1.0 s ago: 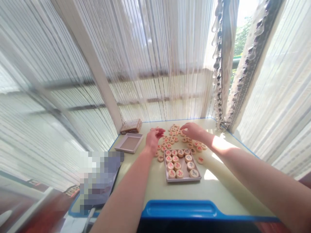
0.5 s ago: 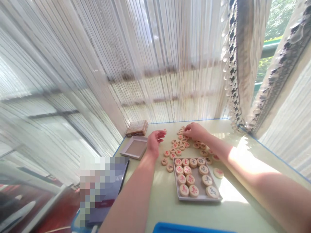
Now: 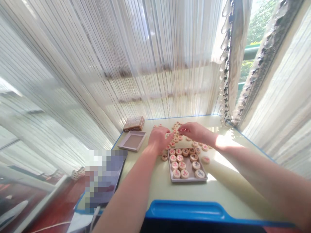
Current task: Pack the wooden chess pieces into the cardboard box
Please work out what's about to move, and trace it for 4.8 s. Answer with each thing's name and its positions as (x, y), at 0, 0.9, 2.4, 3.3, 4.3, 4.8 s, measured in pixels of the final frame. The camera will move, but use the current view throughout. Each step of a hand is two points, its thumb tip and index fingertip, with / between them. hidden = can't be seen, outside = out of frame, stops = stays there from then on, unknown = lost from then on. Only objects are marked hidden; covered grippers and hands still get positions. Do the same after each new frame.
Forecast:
round wooden chess piece: (180, 131) (188, 159) (188, 159) stops
left hand: (172, 135)/(170, 135) (177, 140)/(176, 142) (178, 142)/(175, 144) (176, 141)/(175, 144) (167, 142)/(172, 137) (165, 140)/(171, 138)
right hand: (181, 132)/(178, 133) (186, 159)/(187, 158) (189, 165)/(189, 163) (187, 161)/(188, 160) (204, 139)/(199, 137) (200, 140)/(194, 140)

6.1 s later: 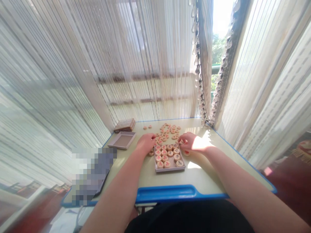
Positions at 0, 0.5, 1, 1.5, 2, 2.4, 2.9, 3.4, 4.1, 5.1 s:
round wooden chess piece: (151, 153) (151, 153) (151, 153) (151, 153) (152, 153) (152, 146) (153, 144) (162, 141) (169, 142) (169, 141)
left hand: (154, 139)/(156, 138) (151, 139)/(157, 135) (153, 137)/(153, 137) (149, 141)/(153, 136) (152, 154)/(151, 141) (153, 147)/(152, 138) (152, 147)/(155, 146) (164, 141)/(164, 140) (170, 145)/(171, 141) (170, 146)/(167, 142)
right hand: (183, 146)/(179, 144) (181, 139)/(177, 138) (183, 141)/(176, 140) (183, 141)/(177, 140) (184, 143)/(175, 143) (182, 143)/(174, 144) (181, 142)/(174, 141) (172, 143)/(169, 139) (173, 144)/(171, 143) (172, 144)/(169, 140)

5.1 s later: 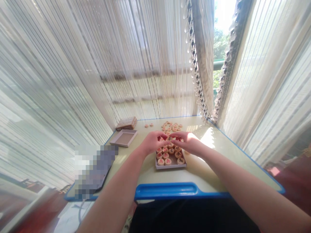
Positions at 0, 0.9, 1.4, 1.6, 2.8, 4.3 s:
round wooden chess piece: (169, 138) (170, 148) (172, 151) stops
left hand: (170, 143)/(168, 139) (166, 147)/(170, 149) (173, 152)/(171, 150) (173, 152)/(171, 150) (156, 136)/(157, 135) (156, 140)/(158, 141)
right hand: (172, 141)/(170, 137) (174, 151)/(171, 149) (178, 155)/(177, 156) (179, 155)/(178, 156) (175, 141)/(172, 140) (166, 137)/(165, 138)

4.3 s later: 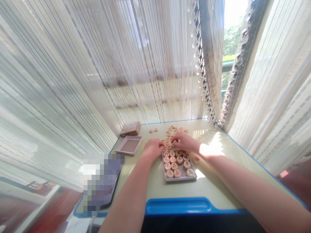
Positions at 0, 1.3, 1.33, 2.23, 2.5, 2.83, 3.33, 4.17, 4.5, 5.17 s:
round wooden chess piece: (173, 142) (173, 143) (173, 144) (184, 167) (184, 168) (185, 169) (185, 170) (181, 173) stops
left hand: (163, 146)/(165, 147) (171, 145)/(171, 142) (171, 145)/(172, 143) (167, 156)/(171, 156) (167, 157)/(171, 156) (166, 157)/(171, 156) (165, 156)/(170, 156) (155, 141)/(158, 140) (171, 126)/(173, 124) (174, 126)/(176, 126)
right hand: (173, 144)/(172, 144) (173, 149)/(172, 145) (174, 150)/(173, 146) (186, 171)/(186, 166) (186, 174)/(186, 169) (188, 175)/(186, 170) (187, 174)/(186, 168) (186, 126)/(185, 124) (184, 123)/(182, 124) (181, 127)/(182, 128)

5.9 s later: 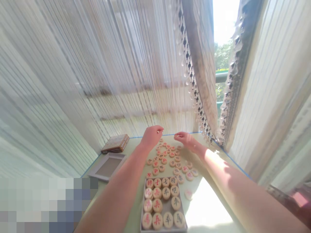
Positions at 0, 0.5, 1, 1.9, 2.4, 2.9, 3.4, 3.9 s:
round wooden chess piece: (161, 132) (155, 170) (164, 224) (169, 225) stops
left hand: (161, 132)/(164, 131) (156, 177)/(158, 167) (153, 223)/(163, 209) outside/(173, 221) (161, 229)/(171, 216) (156, 228)/(166, 210) (142, 156)/(148, 150) (139, 163)/(145, 152)
right hand: (174, 138)/(174, 137) (157, 176)/(156, 164) (170, 230)/(171, 211) (173, 220)/(171, 210) (173, 225)/(172, 209) (174, 225)/(172, 214) (173, 165)/(166, 159) (163, 158)/(157, 159)

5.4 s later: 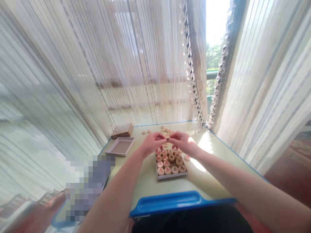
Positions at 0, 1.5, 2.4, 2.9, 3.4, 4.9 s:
round wooden chess piece: (168, 138) (174, 161) stops
left hand: (169, 140)/(165, 140) (173, 165)/(171, 163) (169, 145)/(169, 147) (172, 151)/(172, 154) stops
right hand: (170, 140)/(169, 140) (177, 166)/(174, 161) (179, 164)/(174, 163) (178, 163)/(175, 162) (179, 163)/(175, 164) (175, 162)/(180, 164)

